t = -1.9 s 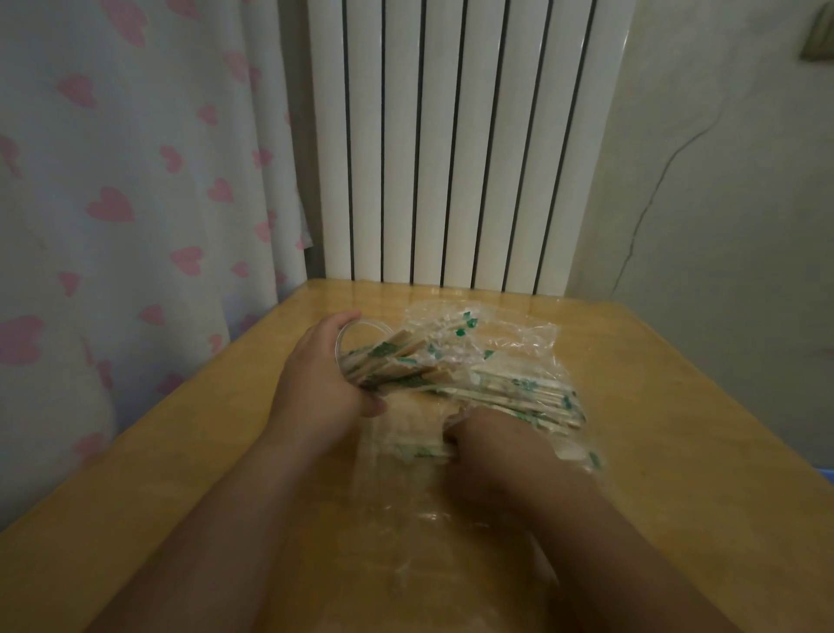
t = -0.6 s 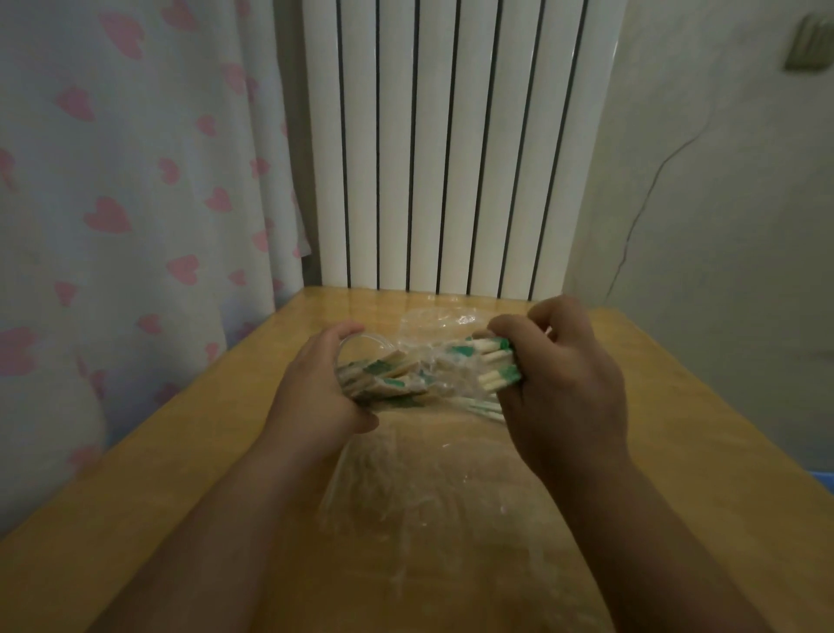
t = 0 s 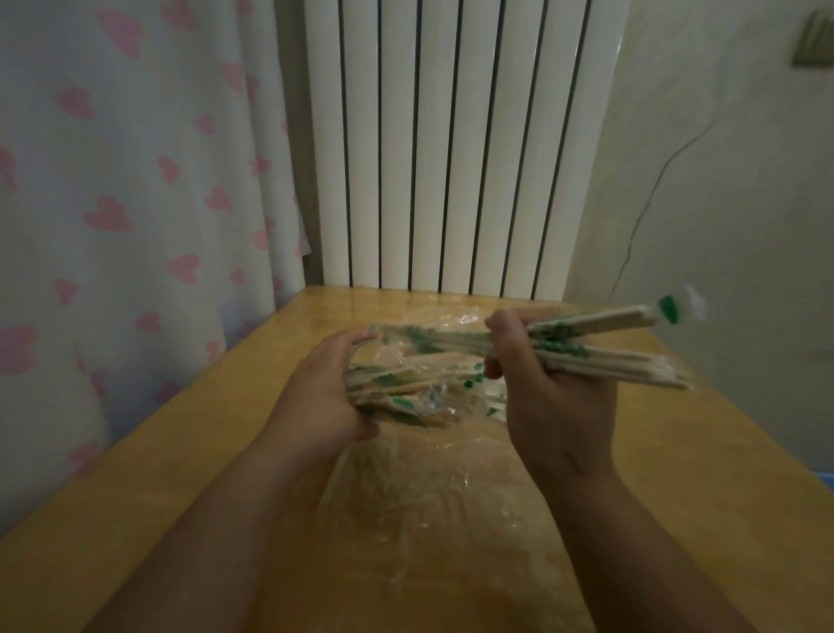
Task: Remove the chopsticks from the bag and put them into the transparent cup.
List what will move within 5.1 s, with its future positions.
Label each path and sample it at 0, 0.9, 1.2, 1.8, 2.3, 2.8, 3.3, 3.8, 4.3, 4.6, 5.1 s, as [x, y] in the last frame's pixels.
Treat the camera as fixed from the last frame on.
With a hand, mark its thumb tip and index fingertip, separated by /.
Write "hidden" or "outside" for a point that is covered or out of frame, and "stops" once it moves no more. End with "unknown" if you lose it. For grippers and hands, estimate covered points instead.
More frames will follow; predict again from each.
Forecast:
transparent cup: [360, 375] [361, 377] [365, 380] [357, 372] [350, 363] stops
bunch of wrapped chopsticks: [537, 348] [451, 367] [398, 383] [394, 371] hidden hidden hidden hidden hidden hidden hidden
bunch of wrapped chopsticks: hidden hidden hidden hidden hidden hidden hidden [481, 414] [480, 414] [479, 428] [471, 450]
left hand: [379, 429]/[379, 330] [384, 431]/[382, 328] [382, 432]/[387, 333] [385, 425]/[373, 325] [382, 413]/[355, 318] [379, 405]/[344, 313] [380, 406]/[347, 315] stops
right hand: [503, 308]/[487, 325] [483, 334]/[477, 332] [450, 344]/[429, 355] [496, 343]/[459, 330] [462, 438]/[453, 457] [490, 489]/[492, 474] [485, 430]/[483, 404] [483, 432]/[481, 421] [486, 435]/[481, 421] [484, 428]/[478, 438] [460, 446]/[435, 406]

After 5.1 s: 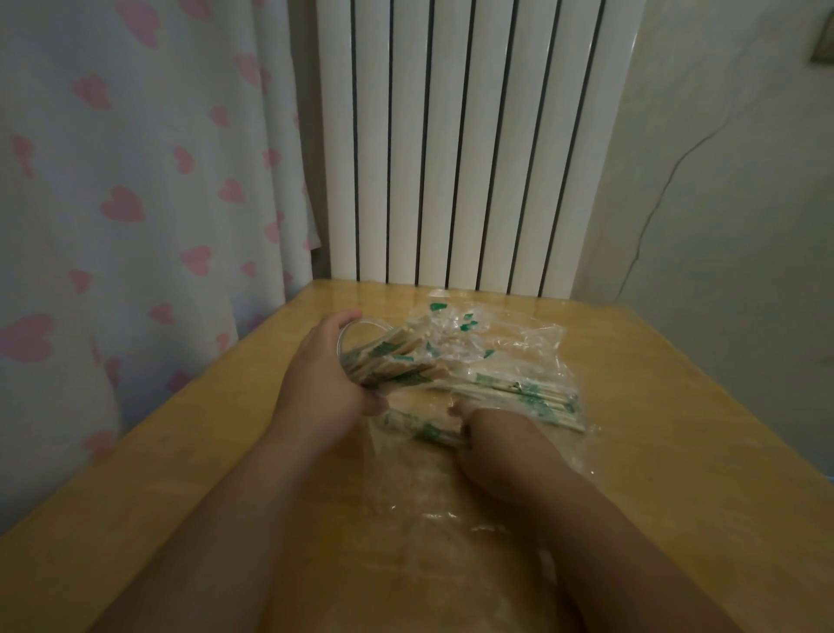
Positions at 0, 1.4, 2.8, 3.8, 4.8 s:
transparent cup: [360, 352] [362, 358] [378, 372] [375, 371] [356, 352]
bunch of wrapped chopsticks: [480, 444] [524, 361] [469, 359] [409, 363] hidden
left hand: [391, 402]/[363, 309] [389, 406]/[371, 311] [402, 423]/[400, 328] [400, 423]/[393, 324] [394, 401]/[356, 312]
right hand: [469, 440]/[444, 399] [490, 339]/[500, 330] [477, 340]/[441, 343] [498, 333]/[460, 313] [465, 462]/[444, 491]

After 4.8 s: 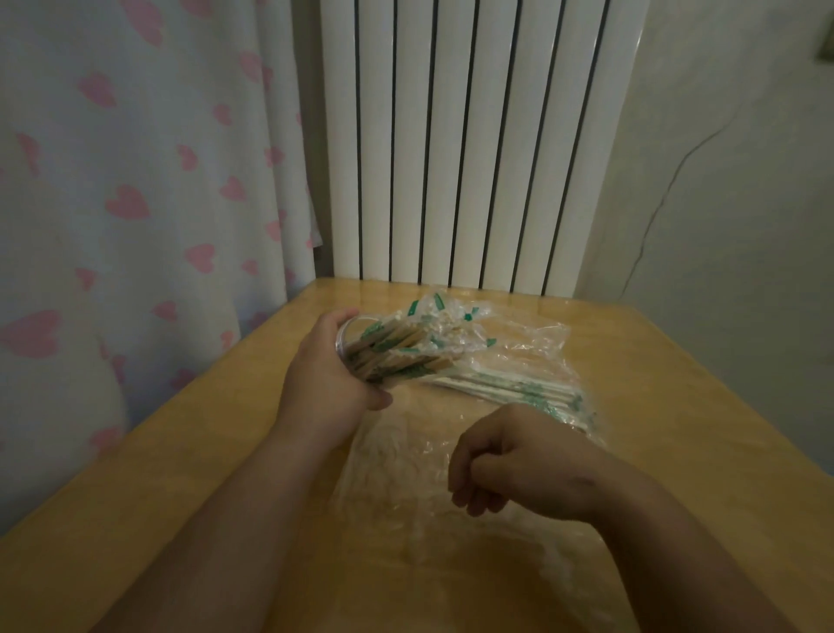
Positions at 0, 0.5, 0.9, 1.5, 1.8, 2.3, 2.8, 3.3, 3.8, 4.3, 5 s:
bunch of wrapped chopsticks: hidden hidden hidden hidden hidden hidden hidden [499, 394] [500, 395] [494, 406] [494, 439]
right hand: [470, 460]/[449, 489] [468, 483]/[470, 489] [490, 458]/[491, 415] [453, 418]/[475, 425] [475, 421]/[476, 414] [475, 422]/[476, 401] [478, 415]/[478, 393] [485, 414]/[486, 396] [486, 414]/[489, 386] [479, 418]/[475, 412] [469, 460]/[455, 425]

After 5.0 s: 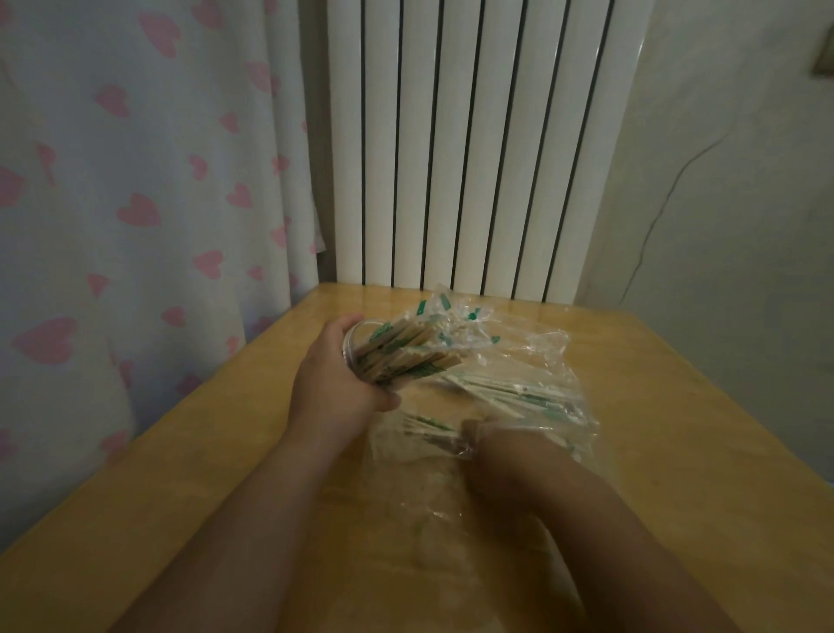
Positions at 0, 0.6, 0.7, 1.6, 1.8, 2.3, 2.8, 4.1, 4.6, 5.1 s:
transparent cup: [366, 352] [362, 351] [363, 352] [361, 350] [360, 353] [364, 353] [370, 357] [385, 376] [384, 374] [382, 369]
bunch of wrapped chopsticks: [498, 445] [503, 459] [509, 465] [539, 400] [542, 378] [544, 365] [565, 346] [521, 361] [495, 362] [453, 350]
left hand: [407, 399]/[363, 314] [405, 399]/[359, 312] [405, 398]/[360, 312] [392, 372]/[361, 313] [400, 389]/[363, 315] [402, 390]/[361, 313] [407, 409]/[376, 320] [408, 427]/[408, 332] [411, 429]/[402, 330] [409, 424]/[392, 325]
right hand: [474, 466]/[459, 430] [452, 462]/[447, 445] [444, 462]/[444, 447] [463, 406]/[492, 404] [478, 380]/[511, 385] [489, 341]/[517, 350] [533, 316]/[535, 328] [511, 350]/[503, 342] [483, 361]/[513, 324] [571, 331]/[554, 290]

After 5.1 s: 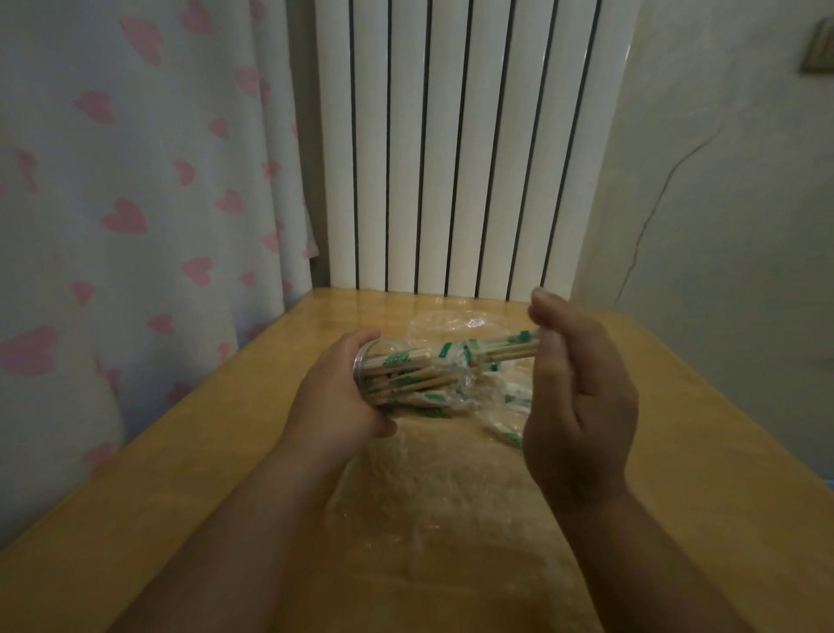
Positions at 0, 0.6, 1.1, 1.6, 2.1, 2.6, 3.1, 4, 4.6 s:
transparent cup: [371, 375] [370, 373] [359, 362] stops
bunch of wrapped chopsticks: [440, 354] [402, 357] hidden hidden hidden hidden hidden hidden hidden
left hand: [400, 430]/[381, 329] [402, 425]/[379, 326] [396, 412]/[359, 320] stops
right hand: [559, 333]/[541, 291] [447, 380]/[457, 305] [491, 366]/[478, 370] [465, 492]/[457, 519] [469, 508]/[464, 521] [481, 514]/[486, 455] [460, 435]/[481, 433] [473, 411]/[477, 399] [487, 438]/[489, 442]

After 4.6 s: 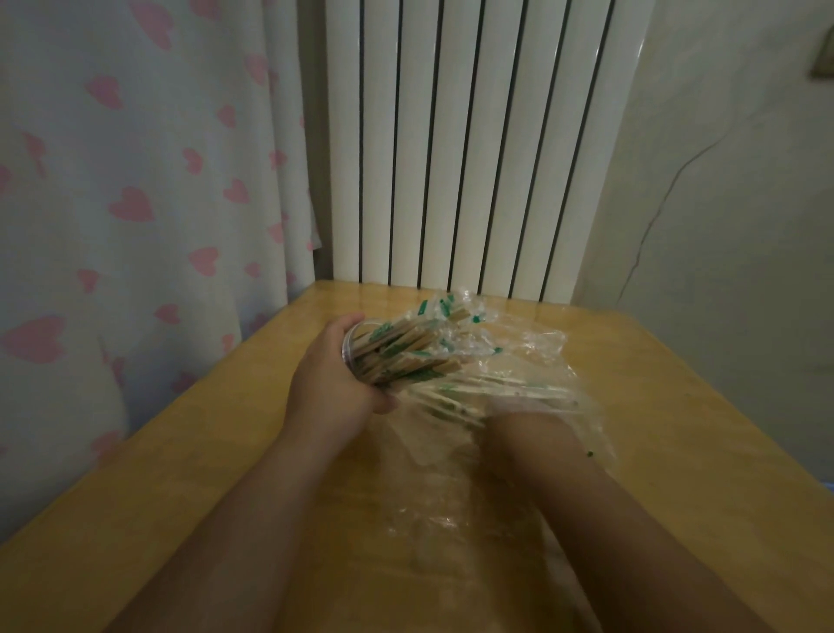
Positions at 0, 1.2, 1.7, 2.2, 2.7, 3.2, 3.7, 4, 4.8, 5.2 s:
transparent cup: [365, 352] [361, 351] [365, 353] [352, 356] [360, 375] [378, 385] [381, 389] [375, 382] [372, 380] [370, 377]
bunch of wrapped chopsticks: [502, 415] [514, 365] [517, 319] [521, 308] [592, 345] [535, 356] [483, 377] [472, 366] [420, 361] [408, 362]
left hand: [403, 403]/[364, 314] [400, 398]/[360, 314] [405, 402]/[367, 315] [386, 395]/[366, 310] [391, 405]/[382, 326] [404, 412]/[413, 344] [406, 414]/[414, 348] [401, 409]/[404, 337] [404, 410]/[398, 333] [397, 413]/[390, 329]
right hand: [491, 435]/[494, 438] [509, 374]/[537, 385] [515, 323]/[513, 326] [494, 307]/[506, 312] [501, 326]/[511, 315] [461, 357]/[463, 349] [444, 366]/[422, 358] [459, 398]/[452, 339] [472, 350]/[433, 351] [468, 359]/[429, 340]

